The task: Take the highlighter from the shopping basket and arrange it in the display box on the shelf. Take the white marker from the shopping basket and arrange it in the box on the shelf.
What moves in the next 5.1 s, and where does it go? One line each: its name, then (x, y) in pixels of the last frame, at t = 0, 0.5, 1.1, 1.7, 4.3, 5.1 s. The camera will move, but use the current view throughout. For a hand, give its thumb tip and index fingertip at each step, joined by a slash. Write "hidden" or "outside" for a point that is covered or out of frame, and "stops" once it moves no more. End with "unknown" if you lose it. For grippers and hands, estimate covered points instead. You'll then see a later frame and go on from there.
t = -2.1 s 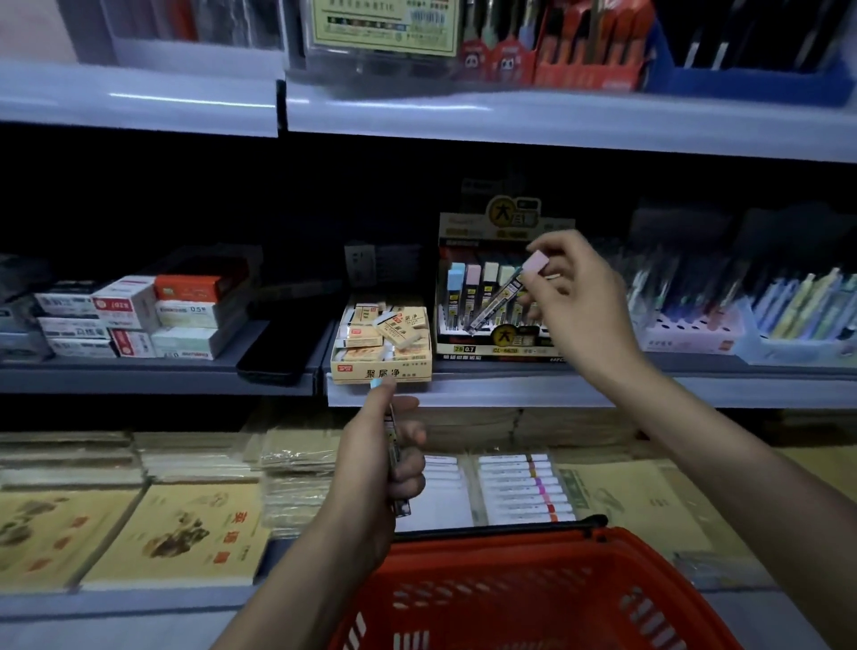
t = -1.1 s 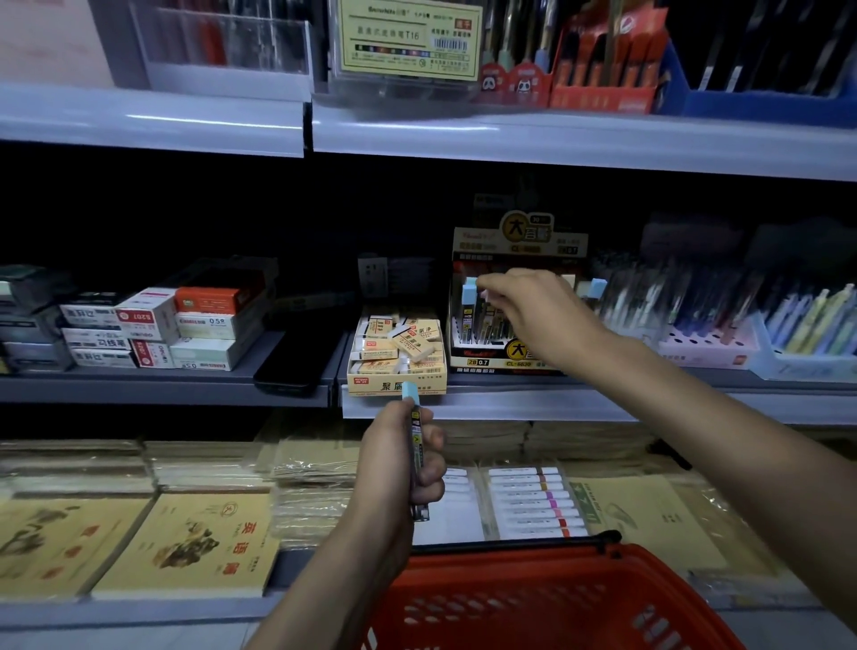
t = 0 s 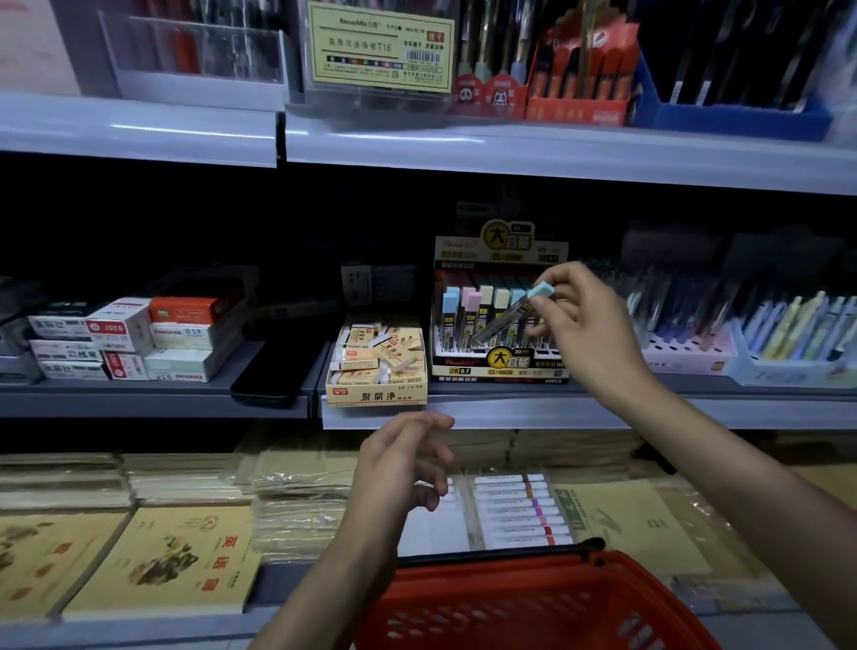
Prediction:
red shopping basket: (529, 608) (529, 608) (529, 608) (529, 608) outside outside
left hand: (427, 421)/(453, 426) (420, 420)/(446, 425) (445, 432)/(455, 432) (500, 597)/(486, 524) outside outside
right hand: (539, 295)/(539, 290) (528, 299)/(519, 292) (522, 340)/(515, 298) (571, 593)/(563, 513) unknown

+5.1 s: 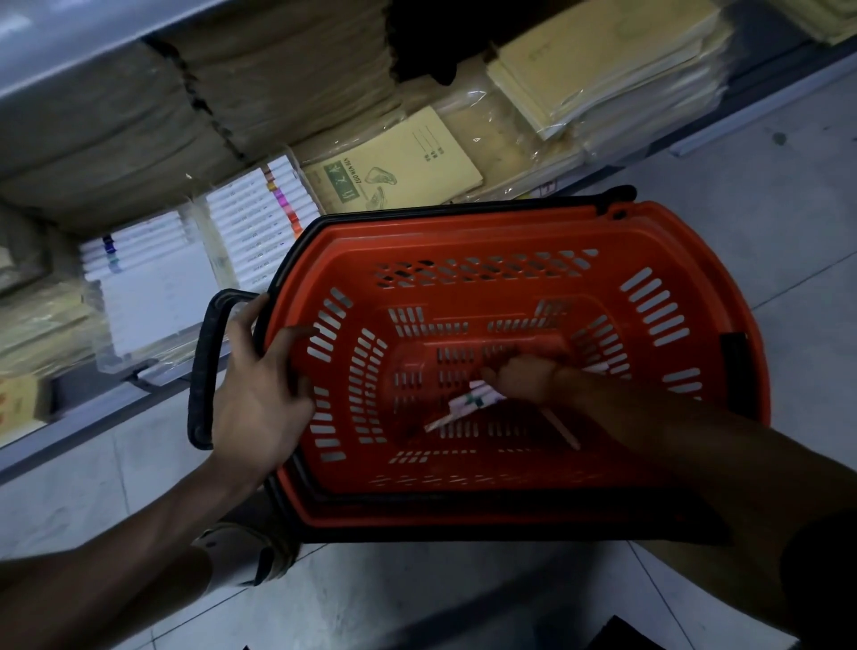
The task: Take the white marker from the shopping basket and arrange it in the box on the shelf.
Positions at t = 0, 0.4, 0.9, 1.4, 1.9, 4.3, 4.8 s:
red shopping basket: (506, 373) (499, 381) (455, 445) (455, 445) (455, 445) (519, 363) (592, 343)
bunch of white markers: hidden (466, 338) hidden (272, 284) (258, 343) (217, 452) (326, 471)
white marker with dark blue band: hidden hidden hidden hidden hidden (468, 359) (532, 350)
white marker: hidden hidden hidden hidden hidden (463, 381) (493, 343)
left hand: (305, 373)/(309, 329) (322, 372)/(310, 329) (356, 308)/(439, 336) (263, 218)/(373, 217) (277, 188)/(351, 173) (285, 393)/(270, 396) (380, 390)/(376, 394)

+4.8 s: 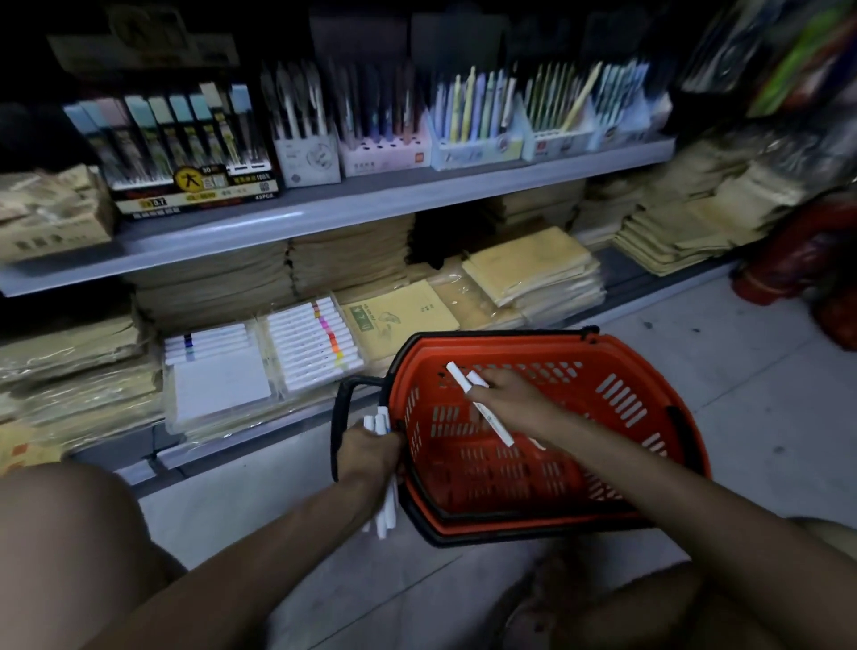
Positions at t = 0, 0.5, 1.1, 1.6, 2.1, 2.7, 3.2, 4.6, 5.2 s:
red shopping basket: (538, 436) (551, 359) (551, 359) (551, 359) hidden hidden hidden hidden hidden
bunch of white markers: (380, 469) (418, 406) (150, 389) (58, 437) (80, 422) (119, 419) (134, 428) (144, 434) (140, 433)
white marker with dark blue band: (502, 406) (491, 374) (302, 335) (213, 345) (196, 352) stops
white marker: (479, 403) (454, 351) (102, 358) (10, 397) (35, 379) (97, 387) (119, 378) (101, 350) (101, 350)
white marker with light blue band: hidden hidden hidden hidden hidden hidden hidden (119, 402) (184, 367)
left hand: (402, 440)/(396, 446) (435, 323)/(453, 350) (138, 326)/(141, 347) (74, 378)/(64, 396) (87, 366)/(90, 381) (117, 360)/(131, 372) (128, 370)/(143, 388) (144, 388)/(157, 398) (148, 395)/(153, 403)
right hand: (471, 392)/(469, 401) (453, 336)/(444, 351) (269, 313)/(272, 321) (227, 351)/(211, 344) (211, 360)/(199, 351) (101, 362)/(115, 370) (157, 394)/(155, 383) (134, 412)/(146, 399) (218, 365)/(221, 362)

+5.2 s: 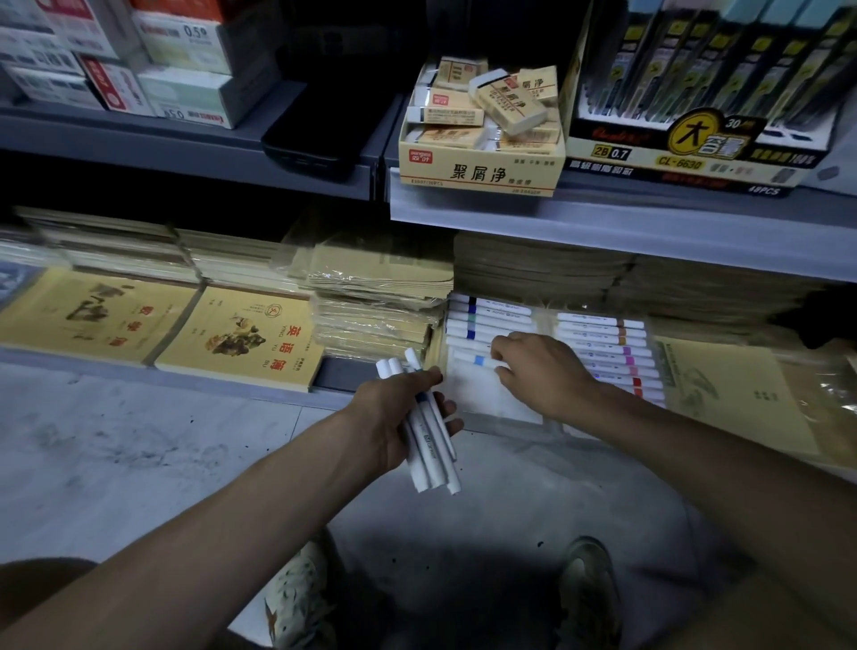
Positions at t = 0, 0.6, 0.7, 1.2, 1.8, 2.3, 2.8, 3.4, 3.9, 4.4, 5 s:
bunch of white markers: (422, 423) (425, 423) (426, 419) (425, 424) (409, 433) (433, 414) (418, 442) (420, 421) (440, 422) (413, 444) (413, 434)
white marker with teal band: hidden hidden hidden (455, 394) (478, 367) stops
white marker with sky blue band: hidden hidden hidden hidden hidden (453, 415) (494, 386) (476, 376) (474, 380) stops
white marker with green band: hidden hidden hidden hidden hidden hidden hidden hidden (449, 410) (485, 385) (477, 389)
left hand: (444, 383)/(445, 395) (440, 381)/(443, 387) (442, 375)/(447, 376) (437, 372)/(441, 379) (417, 397)/(426, 403) (434, 371)/(450, 376) (417, 400)/(431, 408) (416, 378)/(428, 380) (444, 378)/(458, 371) (416, 400)/(431, 405) (410, 385)/(431, 390)
right hand: (503, 364)/(504, 360) (486, 353)/(481, 359) (463, 369)/(467, 374) (457, 397)/(459, 370) (496, 369)/(489, 359) (446, 383)/(449, 397) (498, 399)/(496, 380) (483, 376)/(484, 367) (451, 423)/(454, 411) (506, 393)/(504, 386) (491, 382)/(489, 374)

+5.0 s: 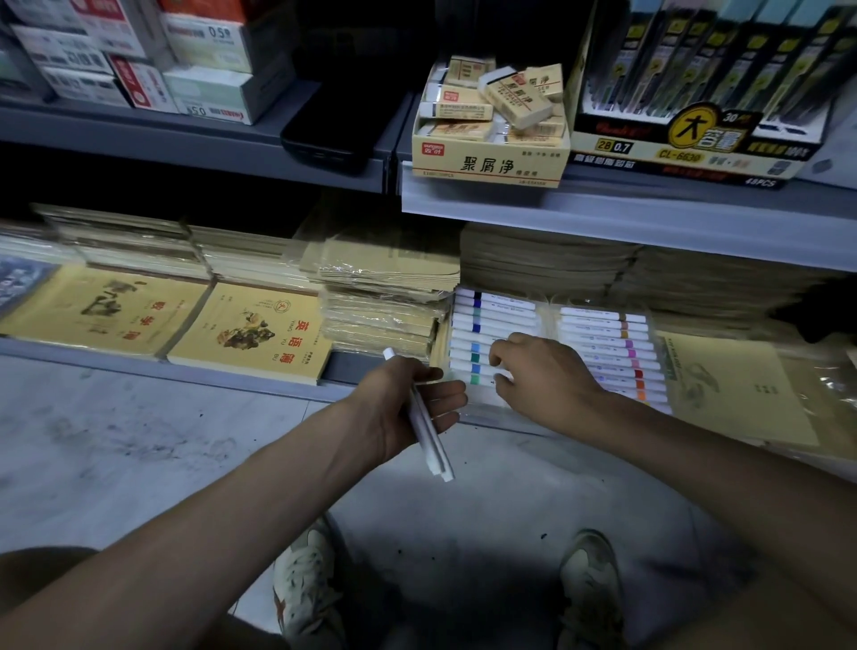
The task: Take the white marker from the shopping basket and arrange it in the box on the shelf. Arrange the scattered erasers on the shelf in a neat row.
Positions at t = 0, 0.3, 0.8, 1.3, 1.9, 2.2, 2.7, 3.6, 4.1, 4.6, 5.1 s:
white marker with gray band: hidden hidden (473, 393) (481, 393) (494, 395) stops
white marker with gray band: hidden hidden (401, 409) (395, 408) (434, 392) (452, 397) (484, 405) (495, 408) stops
left hand: (420, 374)/(440, 379) (444, 366)/(455, 369) (414, 371)/(424, 375) (401, 371)/(421, 375) (430, 356)/(460, 376) (466, 372)/(488, 405) (427, 396)/(441, 404) (451, 357)/(460, 353) (450, 363)/(469, 348) (417, 415)/(413, 321) (455, 153)/(449, 68)
right hand: (498, 372)/(496, 365) (468, 394)/(460, 403) (480, 404)/(486, 407) (503, 386)/(498, 383) (477, 371)/(478, 379) (455, 421)/(465, 418) (519, 407)/(505, 399) (572, 356)/(559, 336) (613, 380)/(601, 351) (564, 346)/(541, 300) (528, 215)/(515, 178)

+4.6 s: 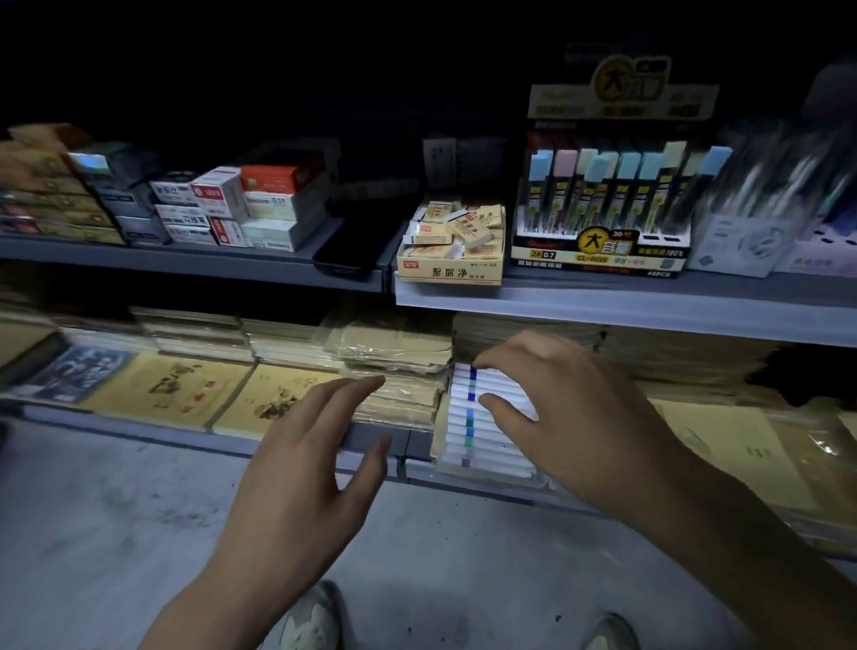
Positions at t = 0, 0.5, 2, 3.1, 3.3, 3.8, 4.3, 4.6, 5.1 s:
yellow cardboard box of erasers: (453, 245) (453, 245) (452, 252) (463, 299) stops
white eraser in yellow sleeve: hidden hidden hidden (458, 235) (474, 248) (475, 178) (479, 213) (461, 227) (482, 184)
white eraser in yellow sleeve: (428, 233) (428, 233) (428, 233) (428, 233) (428, 233) (428, 233) (428, 233) (411, 243) (424, 221)
left hand: (387, 438)/(385, 375) (412, 271)/(407, 224) (408, 284)/(400, 271) (412, 255)/(462, 285) (400, 250)/(454, 276) (394, 241)/(448, 260) (392, 240)/(449, 256) (390, 240)/(450, 255) (391, 234)/(451, 245)
right hand: (486, 389)/(474, 360) (466, 304)/(457, 282) (490, 298)/(483, 272) (452, 227)/(453, 223) (457, 253)/(461, 234) (457, 205)/(467, 199) (443, 235)/(443, 231) (409, 251)/(420, 240) (431, 217)/(445, 207)

